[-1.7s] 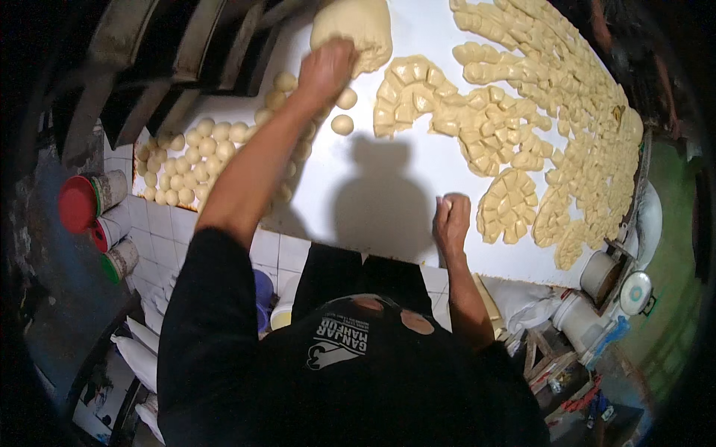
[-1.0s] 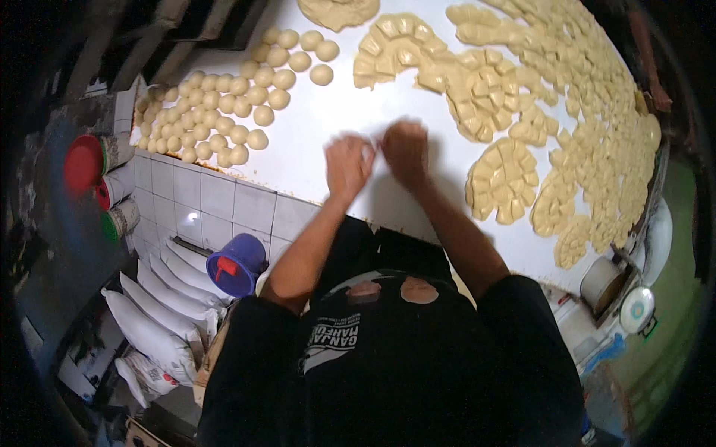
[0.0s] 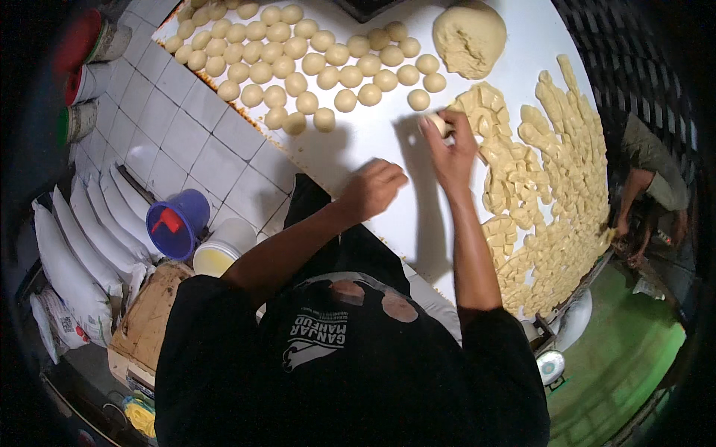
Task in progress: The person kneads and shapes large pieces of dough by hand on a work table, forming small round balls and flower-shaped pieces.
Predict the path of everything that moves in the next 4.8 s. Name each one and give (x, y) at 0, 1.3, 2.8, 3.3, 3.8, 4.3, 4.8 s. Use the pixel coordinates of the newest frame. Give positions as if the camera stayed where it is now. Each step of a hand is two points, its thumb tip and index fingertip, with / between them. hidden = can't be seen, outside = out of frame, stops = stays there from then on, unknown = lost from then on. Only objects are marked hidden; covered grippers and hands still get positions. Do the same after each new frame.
small dough ball: (439, 125) (419, 99) stops
left hand: (395, 188)/(403, 182) (293, 177)/(290, 163) (356, 194)/(363, 181) (359, 205)/(359, 198) (388, 151)/(383, 147) (371, 200)/(371, 196) (390, 146)/(384, 139)
right hand: (422, 124)/(438, 113) (318, 161)/(326, 140) (433, 153)/(432, 146) (382, 213)/(392, 215) (416, 180)/(427, 181) (391, 202)/(405, 198) (408, 182)/(419, 185)

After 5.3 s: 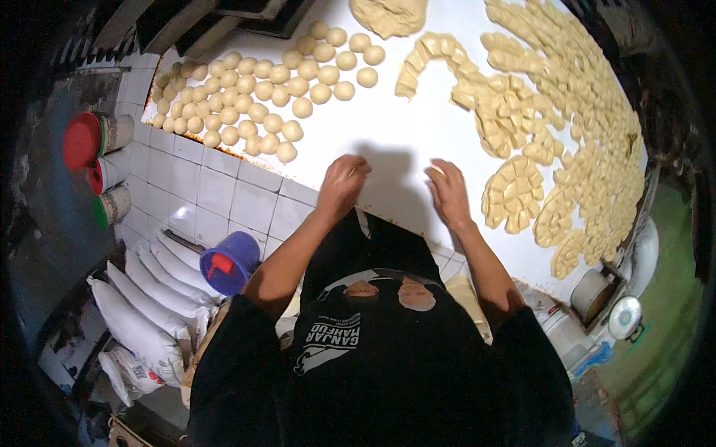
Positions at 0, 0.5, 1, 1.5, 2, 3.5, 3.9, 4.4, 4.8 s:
small dough ball: (437, 172) (341, 99) stops
small dough ball: (354, 171) hidden hidden hidden (371, 128) (334, 114) stops
left hand: (363, 176)/(367, 166) (339, 187)/(334, 168) (346, 223)/(343, 210) (340, 241)/(336, 232) (381, 174)/(370, 151) (369, 180)/(367, 167) (366, 172)/(364, 164) (395, 166)/(392, 161) (386, 177)/(384, 168)
right hand: (427, 183)/(430, 171) (352, 186)/(362, 166) (369, 140)/(381, 130) (399, 171)/(398, 158) (361, 136)/(372, 115) (414, 197)/(428, 199) (412, 188)/(426, 177) (409, 158)/(421, 158) (410, 169)/(421, 166)

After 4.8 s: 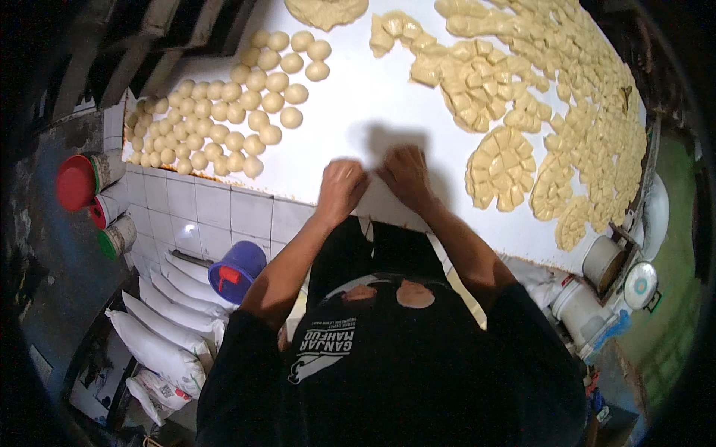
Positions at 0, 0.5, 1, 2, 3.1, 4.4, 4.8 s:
small dough ball: hidden hidden hidden (407, 177) hidden (316, 94) (316, 94)
small dough ball: hidden hidden hidden (307, 165) hidden (351, 217) (350, 142)
left hand: (359, 170)/(354, 161) (349, 136)/(341, 132) (343, 159)/(334, 158) (319, 179)/(292, 152) (295, 240)/(285, 225) (347, 180)/(362, 178) (359, 141)/(362, 135)
right hand: (382, 157)/(395, 152) (386, 129)/(400, 123) (402, 141)/(413, 134) (401, 189)/(406, 165) (350, 145)/(362, 135) (360, 224)/(360, 219) (410, 66)/(414, 60)

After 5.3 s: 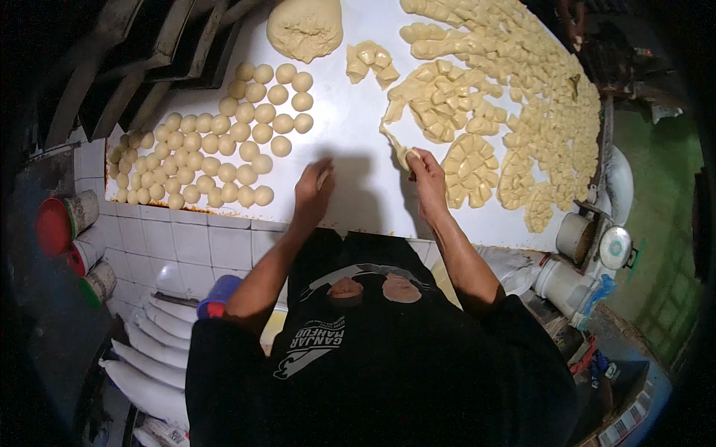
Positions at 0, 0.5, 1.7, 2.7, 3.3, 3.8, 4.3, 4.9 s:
small dough ball: (409, 158) (382, 205) hidden (403, 176) hidden hidden hidden (349, 36)
left hand: (335, 174)/(332, 159) (348, 141)/(344, 142) (336, 196)/(330, 188) (349, 196)/(344, 193) (312, 27)/(307, 20) (341, 174)/(331, 162) (356, 179)/(353, 178) (341, 178)/(337, 169)
right hand: (405, 158)/(401, 159) (375, 217)/(379, 209) (382, 195)/(391, 189) (387, 169)/(392, 160) (366, 184)/(373, 181) (365, 164)/(377, 159) (369, 159)/(379, 153) (345, 41)/(351, 38)

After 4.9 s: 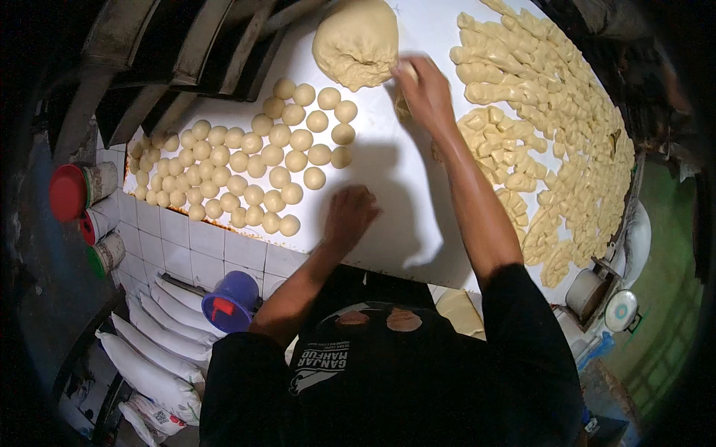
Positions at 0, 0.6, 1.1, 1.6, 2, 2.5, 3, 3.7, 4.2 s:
small dough ball: hidden hidden hidden hidden hidden (417, 201) (373, 141) stops
small dough ball: (407, 70) hidden hidden (391, 121) (373, 113) stops
left hand: (372, 215)/(370, 206) (377, 230)/(375, 229) (359, 207)/(357, 203) (397, 218)/(401, 195) (358, 220)/(349, 199) (363, 221)/(349, 198) (373, 231)/(367, 207) (363, 252)/(359, 233) (372, 239)/(370, 236)
right hand: (403, 75)/(409, 72) (383, 208)/(394, 203) (408, 201)/(417, 198) (383, 138)/(398, 118) (380, 186)/(391, 180) (406, 200)/(411, 185) (428, 119)/(459, 95) (419, 112)/(438, 93) (399, 242)/(403, 232)

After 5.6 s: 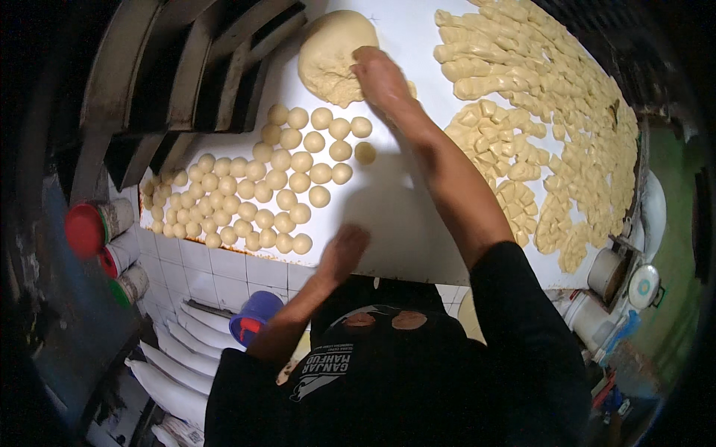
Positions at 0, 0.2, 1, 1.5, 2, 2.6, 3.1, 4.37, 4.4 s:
small dough ball: hidden hidden hidden (419, 181) (373, 138) stops
small dough ball: hidden hidden hidden hidden (410, 208) (405, 168) (400, 130) (394, 125) (394, 125)
left hand: (358, 235)/(361, 224) (333, 103)/(329, 96) (395, 241)/(387, 237) (383, 217)/(375, 213) (414, 223)/(403, 198) (374, 251)/(359, 236) (387, 165)/(362, 130) (369, 238)/(364, 232) (372, 224)/(365, 218)
right hand: (355, 71)/(359, 64) (378, 174)/(385, 172) (408, 218)/(416, 209) (411, 186)/(414, 165) (414, 182)/(416, 178) (395, 184)/(402, 174) (408, 128)/(412, 107) (409, 224)/(420, 215) (404, 210)/(417, 203)

